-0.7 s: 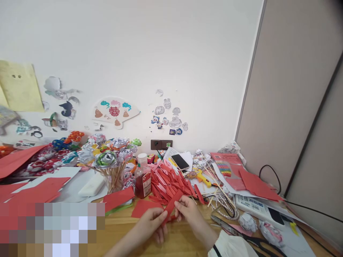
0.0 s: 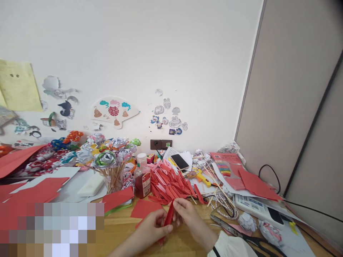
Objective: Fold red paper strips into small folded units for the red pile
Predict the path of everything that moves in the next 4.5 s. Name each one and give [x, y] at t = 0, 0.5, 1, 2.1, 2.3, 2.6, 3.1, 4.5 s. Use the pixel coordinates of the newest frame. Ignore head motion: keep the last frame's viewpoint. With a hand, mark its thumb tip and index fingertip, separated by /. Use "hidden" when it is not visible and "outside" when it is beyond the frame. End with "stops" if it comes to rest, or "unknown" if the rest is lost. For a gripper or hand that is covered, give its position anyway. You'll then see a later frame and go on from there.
red paper strip: [169, 216] [166, 223] [170, 233] [178, 232] stops
left hand: [175, 226]/[171, 225] [172, 216]/[169, 224] [164, 205]/[170, 225] [166, 206]/[172, 220] [167, 208]/[171, 220] [168, 208]/[171, 221] [171, 213]/[169, 225] [168, 211]/[167, 219]
right hand: [174, 201]/[173, 212] [169, 209]/[169, 216] [170, 212]/[164, 213] [169, 211]/[166, 210] [169, 213]/[166, 212] [169, 215]/[165, 213] [169, 209]/[167, 212] [166, 217]/[167, 215]

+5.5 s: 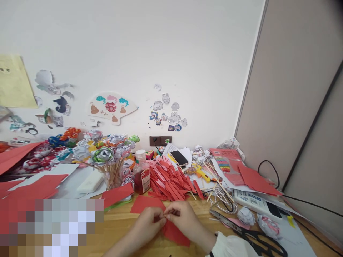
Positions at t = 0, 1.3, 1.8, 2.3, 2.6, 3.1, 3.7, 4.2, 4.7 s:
red paper strip: [175, 231] [169, 194] [169, 194] [168, 197] [160, 214] [162, 223] [162, 224] [162, 227] [162, 227]
left hand: [166, 218]/[164, 227] [171, 208]/[164, 214] [170, 208]/[165, 216] [172, 211]/[168, 219] [164, 201]/[163, 206] [171, 212]/[172, 221] [168, 213]/[169, 219] stops
right hand: [168, 214]/[163, 214] [170, 209]/[169, 210] [170, 207]/[170, 207] [172, 202]/[173, 190] [167, 208]/[165, 199] [168, 206]/[166, 206] [167, 209]/[168, 210] [167, 212]/[169, 211] [168, 206]/[171, 216]

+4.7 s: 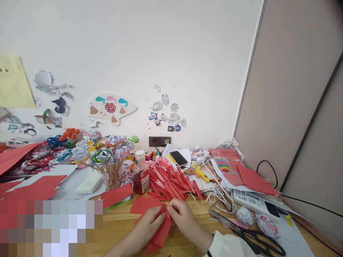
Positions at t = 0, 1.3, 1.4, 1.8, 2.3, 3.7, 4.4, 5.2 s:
red paper strip: [161, 228] [165, 231] [166, 232] [167, 234] [165, 232] [166, 234] [170, 236] [169, 225]
left hand: [166, 213]/[169, 218] [167, 206]/[167, 217] [169, 209]/[167, 219] [171, 211]/[168, 222] [166, 204]/[165, 217] [167, 207]/[164, 220] [170, 217]/[166, 222] [166, 207]/[159, 213]
right hand: [168, 207]/[170, 216] [171, 213]/[174, 220] [171, 214]/[173, 221] [171, 216]/[170, 222] [171, 215]/[170, 221] [169, 213]/[176, 221] [170, 215]/[176, 222] [169, 211]/[175, 218]

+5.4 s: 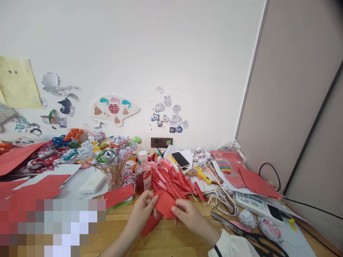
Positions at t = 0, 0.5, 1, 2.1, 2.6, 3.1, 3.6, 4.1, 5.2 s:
red paper strip: [165, 204] [169, 207] [169, 205] [168, 216] [168, 218] [170, 214] [170, 219] [171, 231] [169, 202]
left hand: [160, 196]/[155, 202] [165, 200]/[164, 208] [162, 200]/[165, 197] [169, 210]/[170, 211] [169, 208]/[168, 216] [168, 206]/[163, 217] [168, 213]/[163, 222] [169, 228]/[166, 229] [164, 200]/[166, 197]
right hand: [172, 208]/[175, 217] [174, 203]/[173, 205] [177, 199]/[173, 198] [170, 211]/[169, 216] [169, 213]/[169, 219] [176, 205]/[175, 213] [175, 207]/[177, 216] [171, 210]/[168, 209] [177, 199]/[172, 196]

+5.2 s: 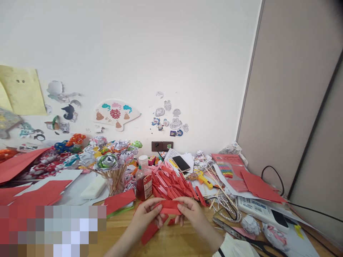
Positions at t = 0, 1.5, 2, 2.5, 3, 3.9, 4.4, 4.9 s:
red paper strip: [170, 207] [170, 214] [171, 223] [169, 209] [169, 208] [171, 210] [169, 215] [169, 215]
left hand: [164, 205]/[167, 202] [167, 208]/[163, 215] [172, 214]/[166, 223] [163, 202]/[159, 209] [164, 203]/[160, 210] [169, 212]/[166, 212] [169, 213]/[168, 212] [167, 214]/[166, 213]
right hand: [178, 204]/[173, 201] [174, 210]/[173, 217] [171, 216]/[172, 228] [179, 208]/[176, 205] [177, 211]/[179, 213] [175, 211]/[177, 201] [173, 212]/[169, 210] [174, 216]/[171, 216]

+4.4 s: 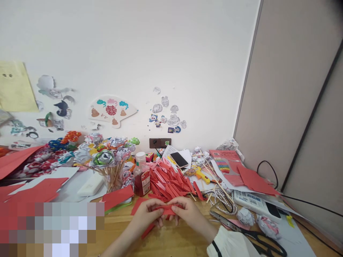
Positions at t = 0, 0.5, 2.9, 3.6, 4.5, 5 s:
red paper strip: [167, 210] [167, 209] [192, 187] [194, 192] stops
red paper strip: [141, 205] [141, 205] [154, 205] [164, 220] [166, 212] [165, 205]
left hand: [167, 208]/[166, 207] [165, 209]/[164, 208] [156, 205]/[156, 211] [167, 207]/[167, 216] [168, 214]/[166, 213] [166, 211]/[164, 207]
right hand: [171, 207]/[167, 205] [172, 210]/[169, 211] [181, 193]/[185, 203] [171, 203]/[171, 212] [172, 202]/[168, 200] [172, 202]/[169, 194]

